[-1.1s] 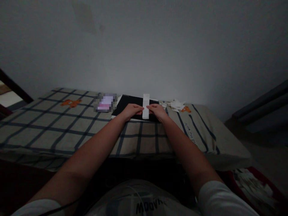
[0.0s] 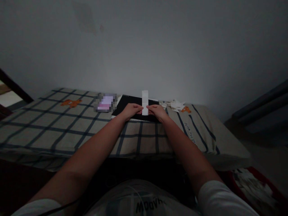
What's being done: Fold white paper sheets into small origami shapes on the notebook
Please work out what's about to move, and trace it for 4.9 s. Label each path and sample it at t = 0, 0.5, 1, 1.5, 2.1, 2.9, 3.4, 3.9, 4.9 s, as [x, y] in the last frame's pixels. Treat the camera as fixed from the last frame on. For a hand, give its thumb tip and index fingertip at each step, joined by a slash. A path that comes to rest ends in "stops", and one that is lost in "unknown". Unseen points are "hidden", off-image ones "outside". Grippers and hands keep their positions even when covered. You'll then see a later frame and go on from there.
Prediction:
left hand: [144, 108]/[143, 109] [144, 108]/[143, 109] [144, 107]/[143, 109] [144, 106]/[141, 108] [146, 111]/[144, 112] [145, 108]/[145, 105] [144, 108]/[142, 105] [143, 105]/[141, 106] [143, 106]/[141, 103]

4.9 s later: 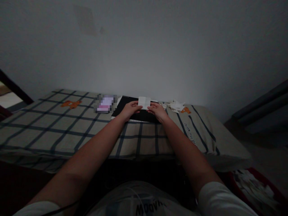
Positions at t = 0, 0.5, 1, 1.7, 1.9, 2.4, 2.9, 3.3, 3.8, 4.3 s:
white origami paper sheet: [144, 103] [144, 105] [144, 105] [145, 108] [145, 112] [144, 111] [145, 115] [142, 111] [140, 110] [140, 112]
left hand: [143, 107]/[141, 104] [143, 107]/[140, 108] [143, 107]/[140, 107] [141, 108]/[141, 108] [141, 109]/[142, 109] [140, 107]/[141, 107] [143, 110]/[143, 110] [141, 107]/[141, 107] stops
right hand: [147, 108]/[148, 104] [147, 106]/[149, 107] [147, 106]/[149, 108] [149, 105]/[149, 103] [147, 108]/[147, 106] [146, 109]/[147, 109] [146, 108]/[147, 109] [146, 109]/[145, 105] [144, 115]/[142, 110] [145, 113]/[142, 112]

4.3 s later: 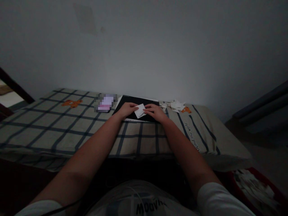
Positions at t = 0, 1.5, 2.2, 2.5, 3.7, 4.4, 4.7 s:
white origami paper sheet: [140, 111] [141, 112] [144, 113] [143, 114] [143, 115] stops
left hand: [139, 109]/[140, 107] [141, 109]/[142, 107] [141, 110]/[143, 108] [142, 110]/[143, 108] [143, 110]/[143, 110] stops
right hand: [145, 112]/[142, 112] [145, 111]/[143, 111] [148, 108]/[147, 108] [148, 108]/[147, 108] [148, 108]/[146, 108] [145, 110]/[144, 110] [144, 112]/[144, 110]

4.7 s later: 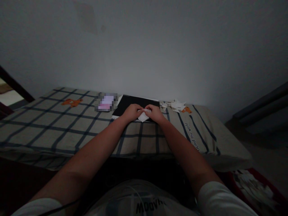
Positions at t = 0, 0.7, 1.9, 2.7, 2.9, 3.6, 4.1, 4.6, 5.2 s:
white origami paper sheet: [143, 116] [145, 115] [142, 108] [147, 108] stops
left hand: [144, 111]/[144, 112] [143, 111]/[144, 111] [137, 107]/[137, 102] [143, 114]/[145, 114] [144, 116]/[144, 115] [144, 119]/[146, 112] [145, 121]/[146, 112] stops
right hand: [144, 111]/[144, 110] [149, 111]/[146, 106] [146, 111]/[146, 108] [150, 106]/[148, 107] [150, 106]/[149, 106] [149, 108]/[148, 107] [149, 109]/[150, 110] [150, 111]/[149, 112] [151, 112]/[149, 113]

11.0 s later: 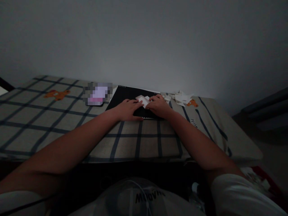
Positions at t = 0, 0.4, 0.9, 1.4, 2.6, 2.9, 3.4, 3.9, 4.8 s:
white origami paper sheet: [144, 100] [143, 100] [144, 100] [145, 100] [144, 104] [144, 105] [145, 106] [144, 106] [143, 104]
left hand: [143, 120]/[144, 104] [144, 120]/[144, 105] [144, 120]/[145, 104] [144, 120]/[145, 106] [143, 124]/[149, 112] [142, 119]/[146, 108] [142, 113]/[143, 105] [141, 109]/[140, 105] [140, 103]/[138, 104]
right hand: [149, 108]/[145, 109] [146, 109]/[143, 108] [146, 108]/[148, 107] [151, 100]/[148, 98] [147, 106]/[143, 100] [146, 108]/[141, 101] [146, 109]/[141, 104] [147, 110]/[142, 105] [146, 108]/[142, 103]

